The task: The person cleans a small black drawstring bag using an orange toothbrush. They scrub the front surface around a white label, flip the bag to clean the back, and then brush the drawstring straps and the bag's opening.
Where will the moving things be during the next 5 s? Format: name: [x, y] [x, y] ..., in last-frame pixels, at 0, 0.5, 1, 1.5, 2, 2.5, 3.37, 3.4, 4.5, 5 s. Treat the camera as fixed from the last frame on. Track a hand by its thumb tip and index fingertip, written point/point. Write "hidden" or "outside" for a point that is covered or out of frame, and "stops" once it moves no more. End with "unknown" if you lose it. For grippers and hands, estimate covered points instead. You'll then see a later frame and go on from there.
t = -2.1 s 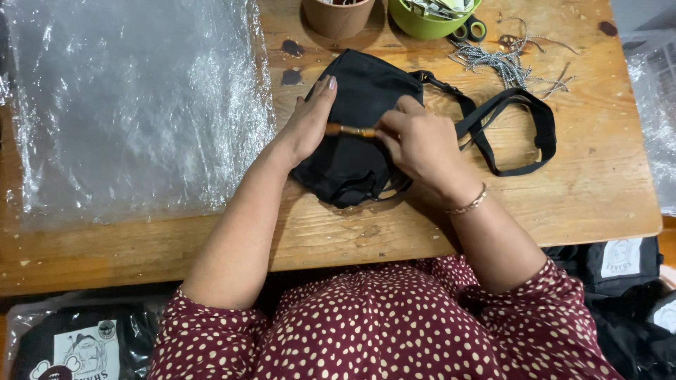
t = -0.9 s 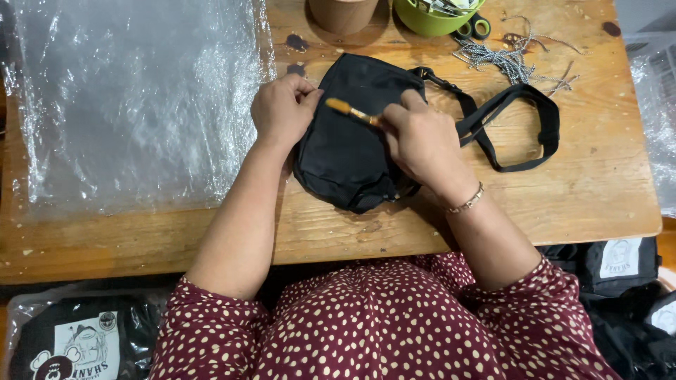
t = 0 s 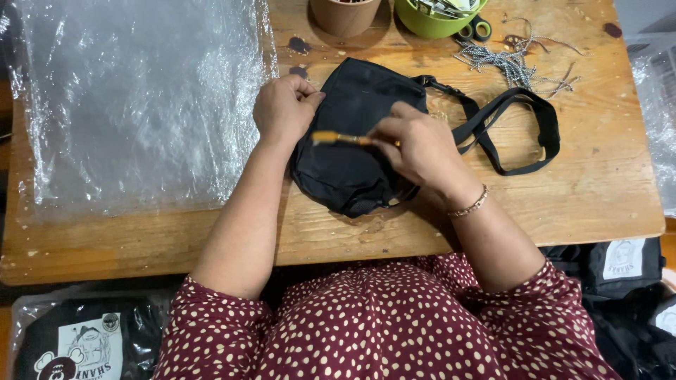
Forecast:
orange toothbrush: [372, 141] [378, 126] [370, 146] [403, 92] [399, 94] [399, 104] [417, 125] [421, 120] [435, 103] [422, 99]
left hand: [316, 98]/[315, 98] [318, 98]/[316, 97] [317, 99]/[316, 100] [321, 94]/[316, 100] [332, 106]/[317, 100] [332, 110]/[317, 97] [365, 103]/[360, 81] [371, 107]/[366, 78] [379, 142]/[355, 93] [380, 137]/[356, 91]
right hand: [373, 144]/[374, 140] [378, 132]/[377, 125] [369, 147]/[371, 142] [405, 95]/[408, 91] [400, 94]/[404, 89] [399, 108]/[401, 100] [423, 127]/[422, 121] [428, 121]/[424, 115] [437, 112]/[437, 103] [424, 99]/[428, 98]

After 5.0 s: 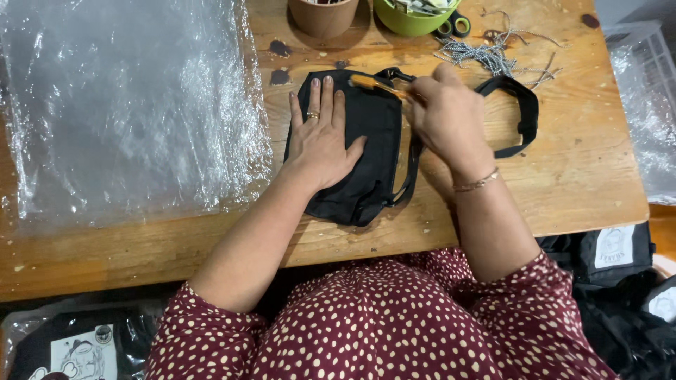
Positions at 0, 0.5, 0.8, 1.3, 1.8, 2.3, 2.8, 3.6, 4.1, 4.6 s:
small black bag with strap: [344, 145] [344, 143] [346, 144] [344, 144] [345, 143] [345, 144] [345, 143] [342, 139] [334, 138] [332, 136]
orange toothbrush: [405, 96] [388, 103] [408, 148] [426, 123] [432, 140] [407, 175] [402, 181] [402, 131] [536, 84] [422, 58]
left hand: [366, 136]/[340, 90] [368, 142]/[330, 79] [358, 112]/[342, 84] [364, 122]/[345, 90] [365, 127]/[349, 90] [360, 127]/[349, 90] [354, 124]/[353, 111] [385, 174]/[391, 163] [365, 191]/[354, 194] [346, 139]/[320, 162]
right hand: [406, 95]/[411, 95] [389, 104]/[391, 97] [401, 149]/[414, 153] [430, 124]/[438, 124] [440, 143]/[437, 138] [412, 175]/[414, 174] [409, 208]/[393, 175] [396, 170]/[387, 145] [507, 132]/[506, 119] [410, 79]/[433, 69]

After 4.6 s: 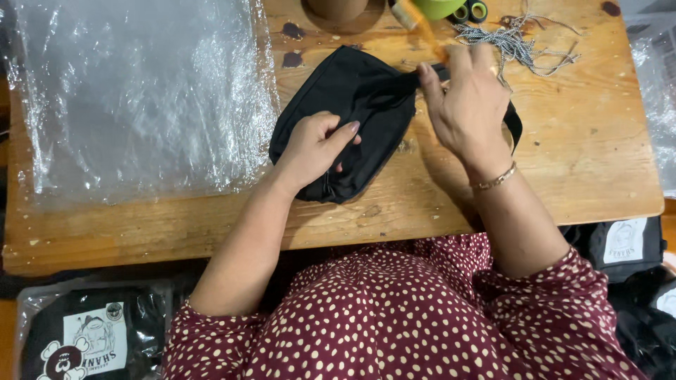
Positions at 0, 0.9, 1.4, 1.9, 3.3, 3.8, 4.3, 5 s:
small black bag with strap: [342, 122] [339, 127] [340, 130] [340, 128] [340, 120] [336, 127] [331, 124] [329, 125]
orange toothbrush: [435, 44] [402, 125] [428, 116] [395, 152] [436, 111] [423, 72] [372, 144] [390, 144]
left hand: [357, 125]/[330, 148] [339, 139]/[335, 149] [344, 147]/[333, 156] [342, 147]/[334, 157] [351, 128]/[326, 137] [347, 148]/[332, 161] [324, 131]/[322, 138] [339, 141]/[328, 145]
right hand: [423, 66]/[446, 56] [401, 126]/[421, 137] [427, 119]/[448, 126] [388, 153]/[410, 163] [443, 133]/[454, 126] [418, 111]/[421, 102] [380, 149]/[382, 147] [391, 152]/[406, 156]

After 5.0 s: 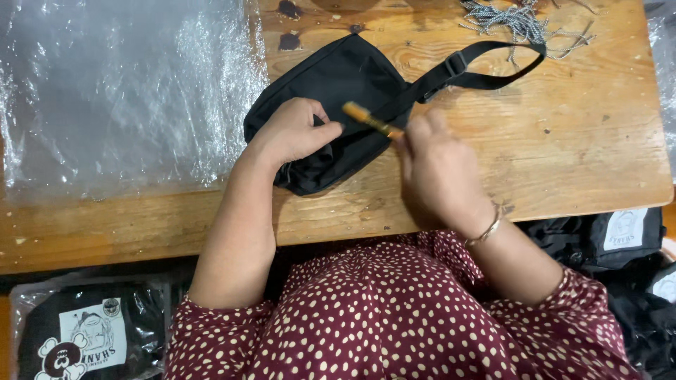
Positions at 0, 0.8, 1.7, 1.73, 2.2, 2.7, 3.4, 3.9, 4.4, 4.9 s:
orange toothbrush: [394, 133] [429, 109] [383, 111] [403, 102] [385, 73] [371, 75] [391, 128] [399, 138] [382, 140] [377, 138]
left hand: [339, 131]/[328, 134] [348, 172]/[343, 166] [329, 94]/[334, 112] [324, 91]/[322, 114] [320, 102]/[292, 136] [314, 115]/[285, 145] [328, 132]/[314, 144] [332, 137]/[320, 151] [328, 148]/[314, 159] [332, 153]/[313, 161]
right hand: [394, 142]/[410, 146] [410, 114]/[432, 95] [372, 129]/[374, 129] [387, 117]/[390, 114] [373, 103]/[365, 73] [356, 104]/[362, 92] [389, 135]/[398, 139] [399, 146]/[415, 142] [382, 145]/[394, 145] [375, 141]/[389, 142]

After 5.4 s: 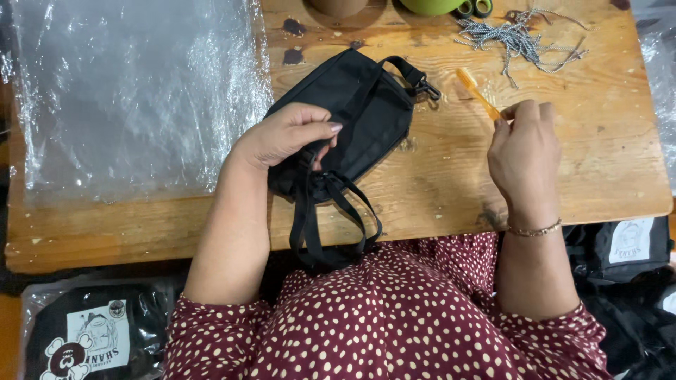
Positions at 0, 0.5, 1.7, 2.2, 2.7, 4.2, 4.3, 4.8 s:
small black bag with strap: [338, 123] [341, 124] [331, 128] [348, 115] [334, 136] [319, 112] [319, 112] [319, 118]
orange toothbrush: [492, 111] [471, 106] stops
left hand: [340, 130]/[331, 147] [364, 85]/[377, 96] [319, 92]/[292, 74] [316, 71]/[293, 37] [288, 118]/[272, 148] [371, 112]/[360, 91] [362, 111]/[361, 95] [356, 114]/[357, 99]
right hand: [503, 122]/[508, 118] [382, 158]/[402, 117] [386, 112]/[399, 102] [400, 90]/[421, 62] [480, 149]/[477, 105] [427, 124]/[434, 121] [409, 100]/[423, 78] [415, 54]/[419, 46]

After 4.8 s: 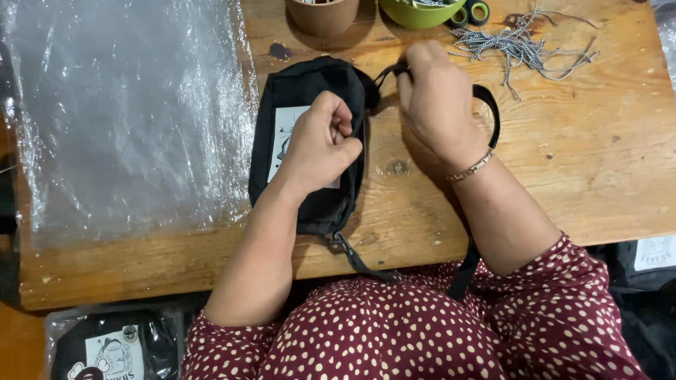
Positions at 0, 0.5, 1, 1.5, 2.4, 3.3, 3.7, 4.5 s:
small black bag with strap: [311, 147] [318, 155] [325, 151] [322, 146] [325, 147] [306, 141] [308, 140] [310, 146]
left hand: [347, 141]/[348, 126] [360, 172]/[363, 154] [413, 140]/[372, 61] [360, 120]/[347, 110] [372, 128]/[360, 129] [346, 103]/[339, 106] [345, 99]/[338, 103] [346, 119]/[340, 101]
right hand: [407, 74]/[411, 66] [465, 40]/[454, 16] [406, 117]/[413, 100] [476, 59]/[472, 31] [381, 85]/[401, 94] [387, 125]/[388, 143] [361, 139]/[367, 139] [367, 162]/[371, 162]

